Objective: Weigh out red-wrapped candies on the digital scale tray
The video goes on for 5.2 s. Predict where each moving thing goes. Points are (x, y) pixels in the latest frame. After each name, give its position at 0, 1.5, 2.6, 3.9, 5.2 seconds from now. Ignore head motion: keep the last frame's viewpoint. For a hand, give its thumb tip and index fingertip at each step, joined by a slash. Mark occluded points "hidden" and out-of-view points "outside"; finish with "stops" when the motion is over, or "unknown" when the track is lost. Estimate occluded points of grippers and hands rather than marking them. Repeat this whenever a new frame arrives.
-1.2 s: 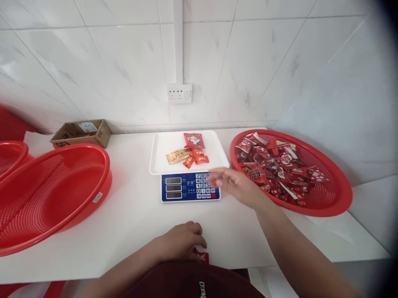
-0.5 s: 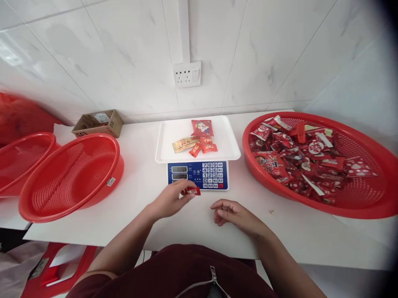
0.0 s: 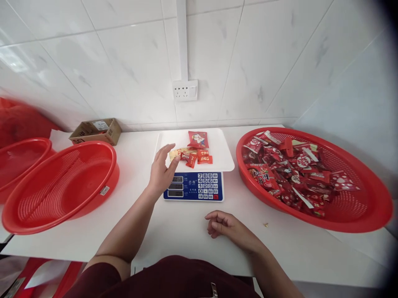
red perforated plastic basket: (61, 185) (101, 162) stops
small red candy: (184, 156) (183, 162) (146, 145) (123, 175) (123, 175)
long golden snack packets: (177, 153) (177, 153) (177, 153) (177, 153) (209, 139)
orange-red candy packet with lettering: (205, 159) (205, 159) (205, 159) (208, 156) (134, 146)
left hand: (178, 156)/(175, 145) (135, 172)/(135, 166) (151, 147)/(152, 136) (206, 161)/(208, 157) (205, 149)/(208, 139)
right hand: (211, 223)/(206, 221) (216, 222)/(205, 214) stops

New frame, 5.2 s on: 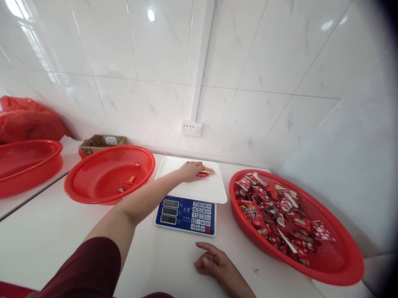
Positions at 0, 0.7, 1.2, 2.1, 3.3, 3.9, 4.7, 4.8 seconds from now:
large red candy packet with white picture: (198, 166) (158, 173) (126, 179) stops
long golden snack packets: (208, 171) (143, 174) (133, 182) stops
long red-and-white floral candy packet: hidden hidden hidden hidden (188, 175) (175, 176) (177, 180) (182, 184)
dark red candy packet with white emblem: hidden hidden hidden hidden (197, 168) (184, 173) stops
dark red candy packet with white emblem: hidden hidden hidden hidden (203, 173) (190, 179) stops
red candy packet with white label: hidden hidden hidden hidden (200, 187) (197, 194) (224, 235) (239, 234)
left hand: (203, 179)/(206, 170) (145, 178)/(145, 162) (207, 207)/(210, 196) (204, 210)/(208, 203) (183, 174)/(185, 169) (176, 174)/(176, 159) (179, 177)/(182, 169) (179, 176)/(181, 169)
right hand: (203, 258)/(195, 245) (198, 259)/(190, 248) (270, 216)/(261, 204) (302, 212)/(307, 208) (194, 177)/(202, 169) (190, 186)/(191, 166) (221, 222)/(220, 211) (233, 219)/(232, 209)

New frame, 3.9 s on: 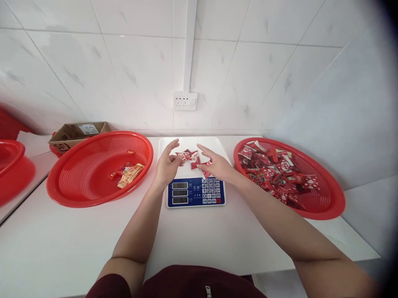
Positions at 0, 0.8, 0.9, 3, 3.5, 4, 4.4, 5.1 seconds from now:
long red-and-white floral candy packet: (179, 158) (181, 162) (187, 165) (181, 166) stops
red candy packet with white label: (207, 172) (242, 204) (257, 201) hidden hidden hidden hidden hidden
red candy packet with yellow lettering: hidden hidden hidden hidden hidden hidden (304, 174) (275, 161)
left hand: (182, 157)/(178, 140) (185, 159)/(186, 150) (185, 158)/(184, 149) (256, 188)/(262, 191) (257, 189)/(264, 192) (257, 190)/(264, 190) (259, 191)/(265, 191) (279, 183)/(270, 164)
right hand: (199, 166)/(196, 145) (238, 194)/(233, 184) (249, 189)/(245, 179) unknown

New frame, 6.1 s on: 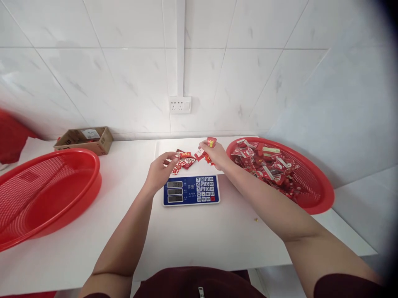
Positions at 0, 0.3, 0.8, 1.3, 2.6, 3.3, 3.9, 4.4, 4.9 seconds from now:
red candy packet with white label: (200, 154) (198, 149) (268, 153) (280, 164) (220, 167) (207, 216) (190, 199) (191, 196) (185, 205)
red candy packet with yellow lettering: (211, 142) (213, 138) (286, 149) (305, 156) (240, 158) (231, 213) (224, 208) (231, 202) (215, 170)
small dark red candy with white print: hidden hidden hidden hidden hidden (221, 214) (205, 208) (209, 201) (198, 153)
left hand: (178, 159)/(178, 155) (179, 162)/(181, 159) (198, 175)/(196, 170) (207, 179)/(206, 171) (146, 157)/(146, 153) (213, 223)/(212, 206) (191, 203)/(189, 192) (189, 202)/(187, 193) (184, 205)/(184, 199)
right hand: (200, 143)/(200, 146) (199, 142)/(202, 142) (266, 150)/(267, 148) (285, 156)/(284, 156) (220, 156)/(219, 155) (214, 206)/(212, 206) (211, 206)/(205, 196) (218, 201)/(210, 198) (203, 167)/(201, 160)

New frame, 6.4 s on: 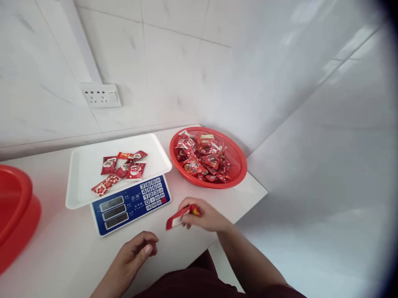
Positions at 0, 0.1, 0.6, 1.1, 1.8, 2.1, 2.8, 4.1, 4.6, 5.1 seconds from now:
red candy packet with white label: (177, 219) (196, 194) hidden hidden hidden hidden hidden hidden hidden hidden
red candy packet with yellow lettering: (195, 210) (217, 192) hidden hidden hidden hidden hidden hidden hidden hidden
small orange-red candy: hidden hidden hidden hidden hidden (210, 165) (214, 151) (151, 237) stops
left hand: (152, 243)/(157, 248) (152, 242)/(157, 243) (150, 242)/(153, 238) (150, 242)/(153, 239) (153, 246)/(156, 241) (154, 249)/(158, 242) (154, 248)/(158, 241) (148, 245)/(153, 241) (123, 230)/(127, 229) (91, 201)/(92, 198)
right hand: (180, 220)/(179, 215) (201, 195)/(199, 191) (224, 156)/(217, 150) (213, 167)/(213, 164) (207, 167)/(207, 166) (207, 168)/(206, 166) (213, 151)/(214, 147) (143, 237)/(136, 226) (142, 240)/(134, 236) (141, 243)/(135, 240)

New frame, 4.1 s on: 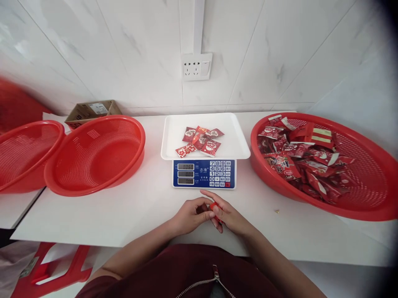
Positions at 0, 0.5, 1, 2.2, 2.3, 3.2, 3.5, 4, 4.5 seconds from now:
long red-and-white floral candy packet: (185, 150) (185, 150) (184, 151) (120, 162) (115, 162) stops
dark red candy packet with white emblem: (189, 134) (189, 134) (189, 134) (189, 134) (189, 134) (189, 134) (177, 127) (93, 166) (93, 166)
small orange-red candy: (215, 207) (216, 208) (216, 209) (216, 211) (215, 210) (216, 209) (217, 208) (226, 152) hidden
left hand: (217, 213)/(218, 212) (197, 189)/(198, 189) (179, 156)/(178, 154) (143, 144)/(139, 137) (166, 146)/(164, 140) (192, 134)/(191, 132) (174, 132)/(178, 127) (169, 144)/(169, 141) (197, 143)/(203, 137)
right hand: (211, 204)/(200, 191) (209, 206)/(198, 198) (207, 207)/(199, 202) (207, 212)/(199, 206) (206, 213)/(199, 206) (207, 210)/(200, 203) (208, 209)/(201, 201) (215, 152)/(212, 145) (209, 149)/(207, 135)

